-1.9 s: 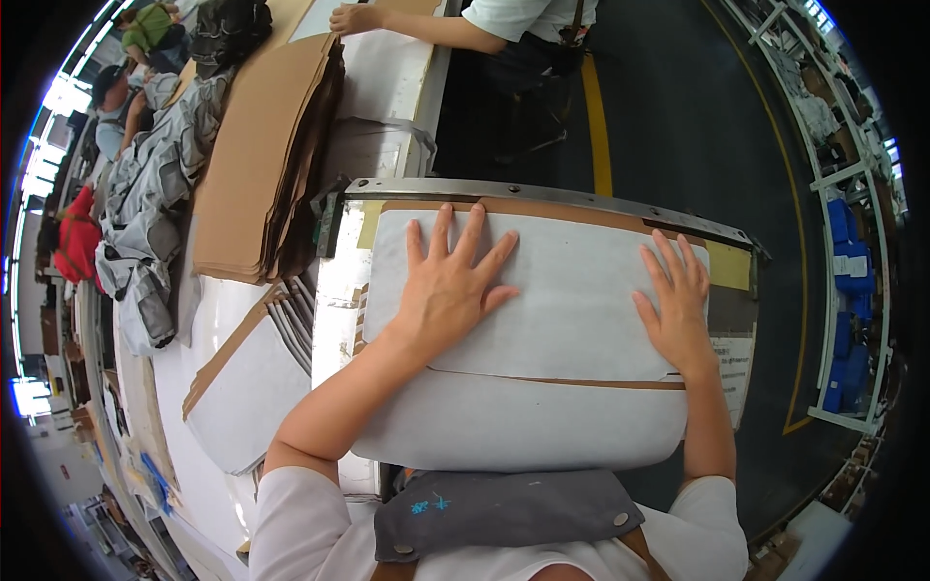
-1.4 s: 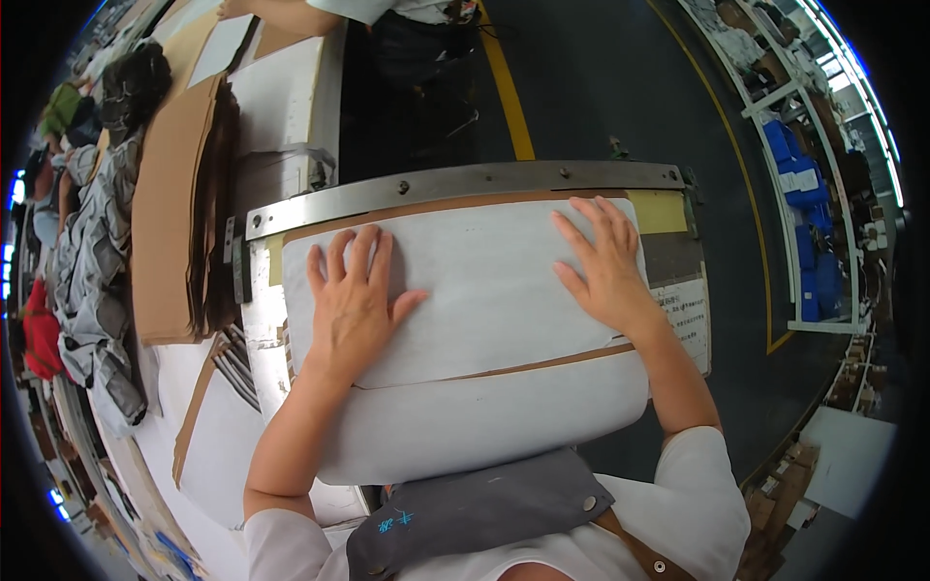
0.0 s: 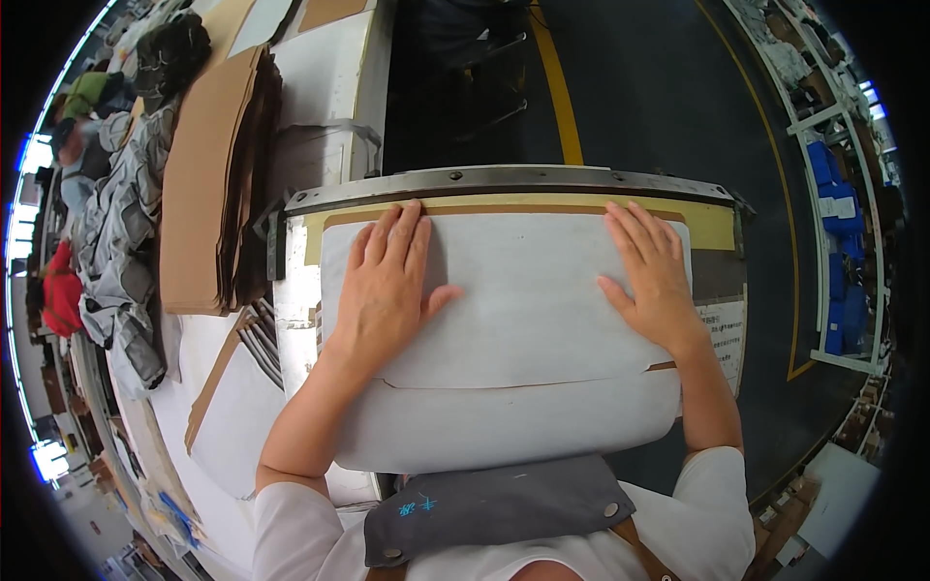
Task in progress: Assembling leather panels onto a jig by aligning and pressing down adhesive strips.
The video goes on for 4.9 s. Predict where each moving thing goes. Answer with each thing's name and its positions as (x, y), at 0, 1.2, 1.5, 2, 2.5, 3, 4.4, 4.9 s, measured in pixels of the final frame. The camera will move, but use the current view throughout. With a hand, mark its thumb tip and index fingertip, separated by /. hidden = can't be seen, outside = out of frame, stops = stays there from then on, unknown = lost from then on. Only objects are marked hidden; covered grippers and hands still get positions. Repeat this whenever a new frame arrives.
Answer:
white-backed brown leather panel: (511, 298) (245, 419) (236, 405) stops
white-backed brown leather panel: (509, 424) (509, 424) (509, 424) (487, 408) (515, 325) (495, 284) stops
left hand: (445, 283)/(423, 221) (185, 444)/(180, 442) (229, 378)/(210, 361) (427, 385)/(420, 363) (382, 251)/(367, 223) (453, 281)/(445, 224) (456, 279)/(436, 222) (458, 278)/(438, 222)
right hand: (602, 280)/(606, 222) (262, 346)/(271, 334) (398, 346)/(376, 319) (536, 372)/(535, 327) (647, 233)/(648, 208) (599, 269)/(602, 221) stops

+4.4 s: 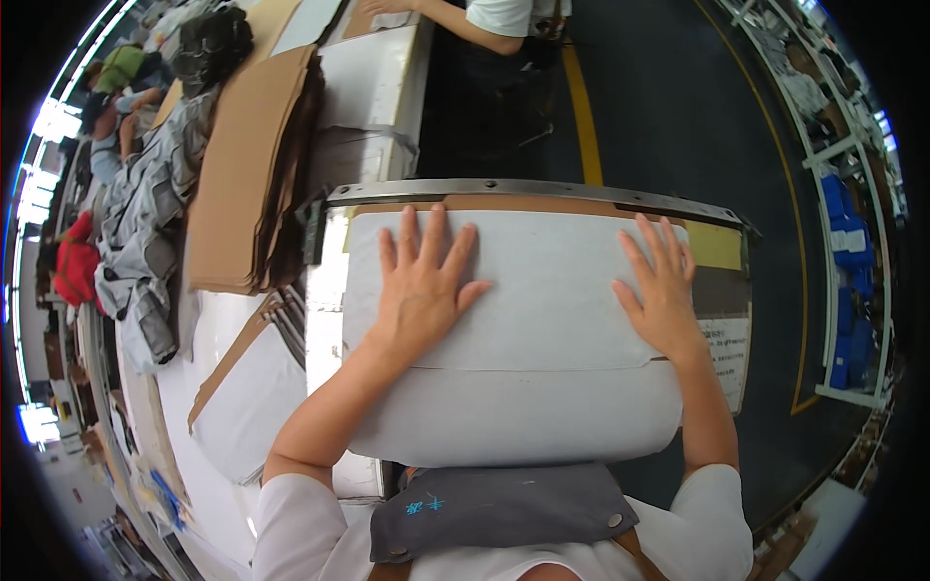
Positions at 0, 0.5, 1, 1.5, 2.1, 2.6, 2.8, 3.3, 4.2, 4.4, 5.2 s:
white-backed brown leather panel: (520, 283) (515, 284) (525, 285) (524, 290) (524, 285) (515, 274) (362, 338) (264, 386) (245, 395) stops
white-backed brown leather panel: (516, 414) (516, 414) (516, 414) (516, 414) (516, 414) (516, 414) (516, 414) (516, 414) (528, 388) (516, 415) (519, 284)
left hand: (478, 282)/(465, 226) (481, 281)/(466, 227) (465, 280)/(444, 225) (466, 280)/(443, 226) (424, 251)/(390, 207) (391, 253)/(354, 180) (231, 323)/(182, 270) (185, 417)/(160, 408) (424, 419)/(419, 412) (387, 406)/(376, 388) (482, 276)/(467, 221)
right hand: (615, 286)/(621, 238) (616, 283)/(622, 236) (608, 283)/(617, 235) (607, 285)/(616, 239) (641, 258)/(666, 220) (689, 245)/(696, 216) (649, 224)/(640, 193) (287, 340)/(279, 316) (621, 386)/(632, 350) (707, 374)/(721, 359) (614, 269)/(613, 227)

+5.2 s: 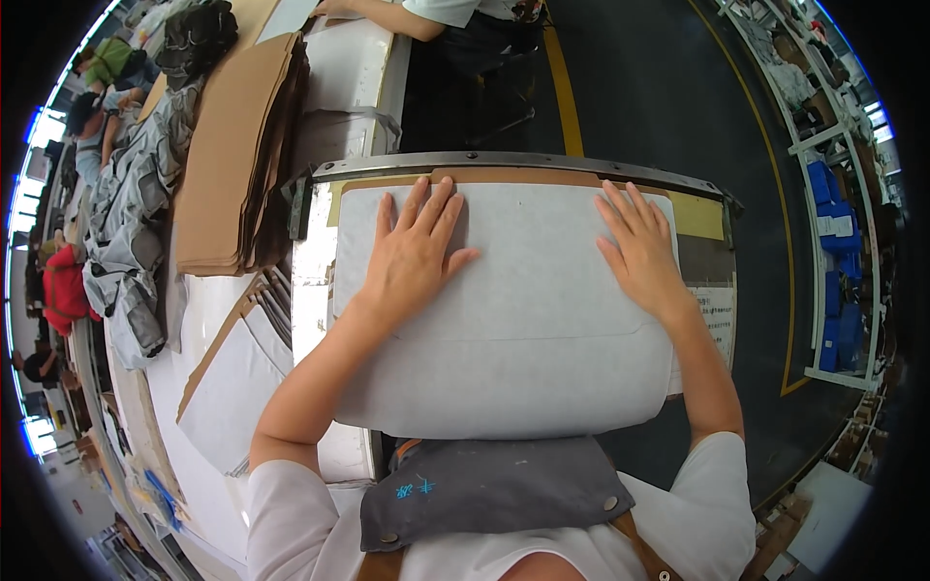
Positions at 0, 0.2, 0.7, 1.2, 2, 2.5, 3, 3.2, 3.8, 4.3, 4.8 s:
right hand: (600, 241)/(599, 200) (604, 245)/(604, 204) (605, 251)/(607, 208) (599, 253)/(608, 203) (606, 252)/(613, 205) (607, 254)/(614, 206) (604, 252)/(612, 204) (599, 254)/(608, 206) (599, 256)/(612, 209) (600, 253)/(603, 206) (632, 231)/(671, 192)

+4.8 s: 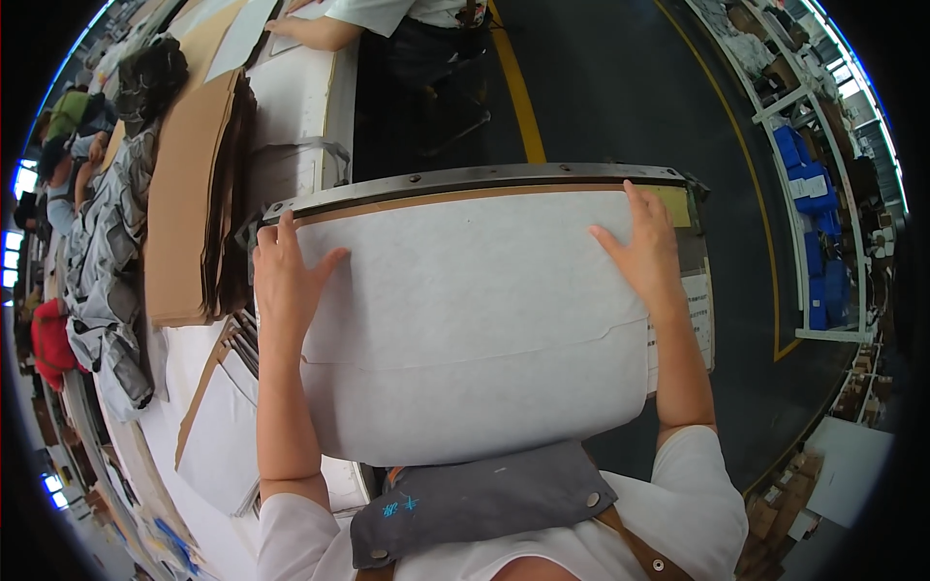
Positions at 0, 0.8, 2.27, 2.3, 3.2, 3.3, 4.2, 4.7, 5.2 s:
white-backed brown leather panel: (468, 276) (516, 284) (221, 426) stops
white-backed brown leather panel: (477, 410) (477, 410) (477, 410) (477, 410) (465, 376) (465, 376) (466, 276) stops
left hand: (336, 252)/(286, 213) (332, 242)/(307, 187) (172, 444)/(160, 436) (174, 431)/(163, 422) (391, 334)/(384, 291) (391, 333)/(383, 297) (421, 279)/(403, 225) (424, 269)/(404, 218) (414, 277)/(400, 222)
right hand: (593, 229)/(629, 182) (739, 279)/(732, 256) (248, 376)/(234, 358) (265, 372)/(248, 353) (512, 327)/(513, 274) (513, 327)/(515, 273) (561, 258)/(554, 215) (563, 257)/(558, 213) unknown

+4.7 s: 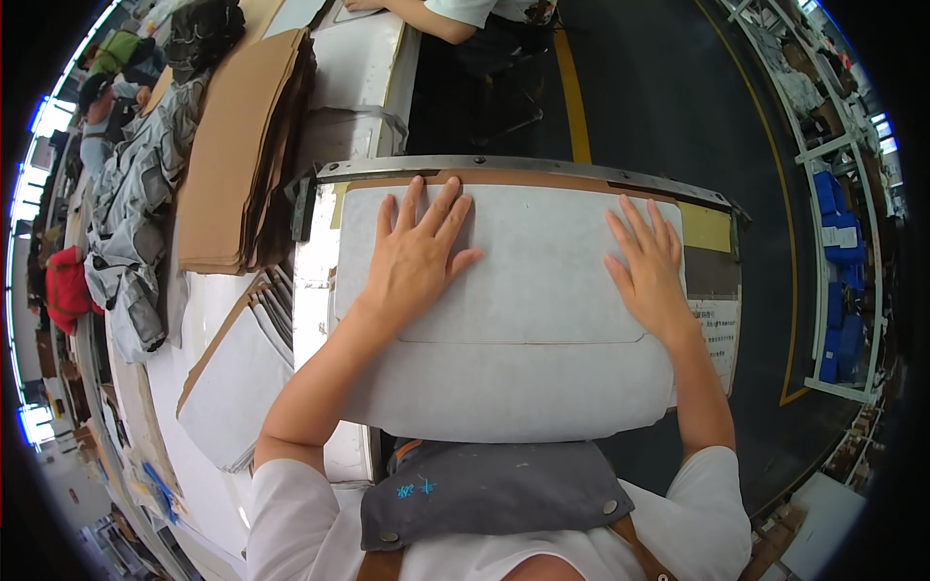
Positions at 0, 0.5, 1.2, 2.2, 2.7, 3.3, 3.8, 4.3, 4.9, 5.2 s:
white-backed brown leather panel: (516, 261) (513, 265) (511, 266) (517, 266) (522, 260) (515, 268) (516, 265) (518, 262) (414, 316) (217, 437)
left hand: (473, 249)/(461, 196) (462, 256)/(457, 199) (460, 256)/(452, 198) (465, 259)/(455, 202) (465, 253)/(457, 196) (475, 257)/(461, 202) (474, 255)/(464, 201) (443, 213)/(434, 171) (242, 317)/(233, 307) (174, 414)/(173, 415)

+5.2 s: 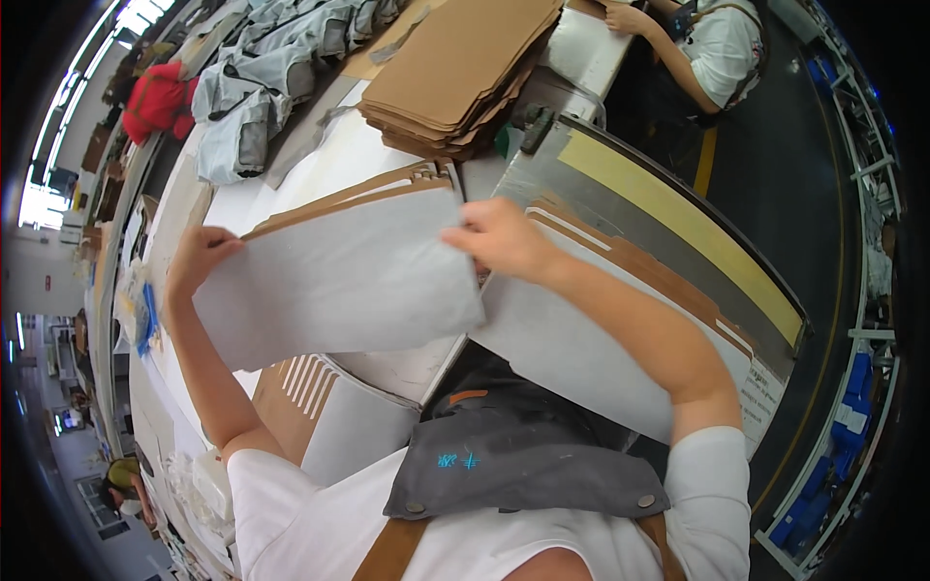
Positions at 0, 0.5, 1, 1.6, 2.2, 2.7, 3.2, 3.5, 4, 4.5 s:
white-backed brown leather panel: (341, 273) (369, 244) stops
white-backed brown leather panel: (574, 331) (587, 329) (615, 335) (621, 342) (647, 351) (598, 372) (688, 278) (653, 265) (655, 269) (647, 275)
left hand: (239, 243)/(235, 245) (379, 190)/(379, 173) (579, 278)/(590, 250) (588, 292)/(608, 267) (599, 343)/(637, 334) (563, 399)/(602, 387) (637, 171)/(656, 160) (621, 255)/(641, 214) (635, 254)/(648, 213) unknown
right hand: (446, 235)/(468, 247) (624, 277)/(627, 246) (664, 331)/(685, 296) (696, 356)/(719, 318) (677, 321)/(679, 266) (668, 389)/(675, 375) (781, 308)/(786, 292) (699, 303)/(711, 268) (704, 306)/(716, 272) (702, 311)/(716, 275)

